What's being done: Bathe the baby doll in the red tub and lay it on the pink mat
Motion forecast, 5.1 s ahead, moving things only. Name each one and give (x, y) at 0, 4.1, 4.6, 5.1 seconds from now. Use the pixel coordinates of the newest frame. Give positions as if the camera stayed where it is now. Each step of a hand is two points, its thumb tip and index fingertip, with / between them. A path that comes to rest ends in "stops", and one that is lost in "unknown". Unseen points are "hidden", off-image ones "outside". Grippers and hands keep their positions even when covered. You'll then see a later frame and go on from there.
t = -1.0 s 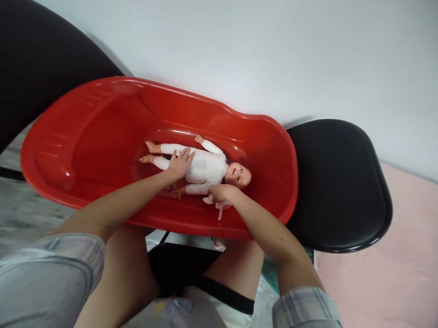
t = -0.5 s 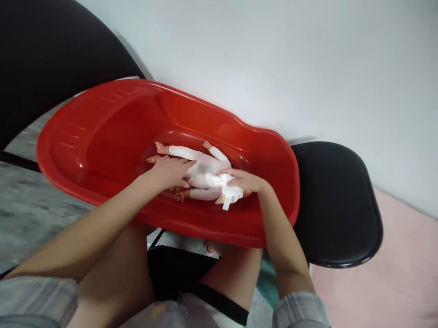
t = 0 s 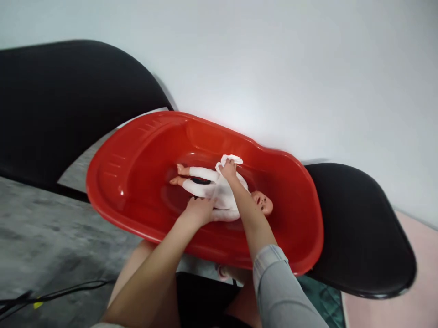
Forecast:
small white washcloth: (229, 162) hidden hidden (190, 184)

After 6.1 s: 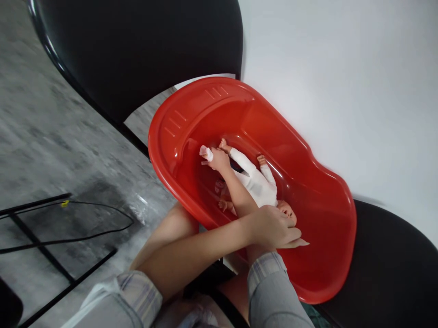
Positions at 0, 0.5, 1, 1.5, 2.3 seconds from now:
small white washcloth: (207, 154) (205, 154) (199, 160) (225, 142) (221, 140)
left hand: (305, 246)/(285, 234) (304, 245)/(285, 234) (302, 241)/(284, 233) (300, 240)/(283, 233) (300, 238)/(283, 230)
right hand: (204, 158)/(208, 151) (202, 161)/(206, 154) (199, 160)/(201, 153) (225, 145)/(236, 132) (224, 147)/(233, 136)

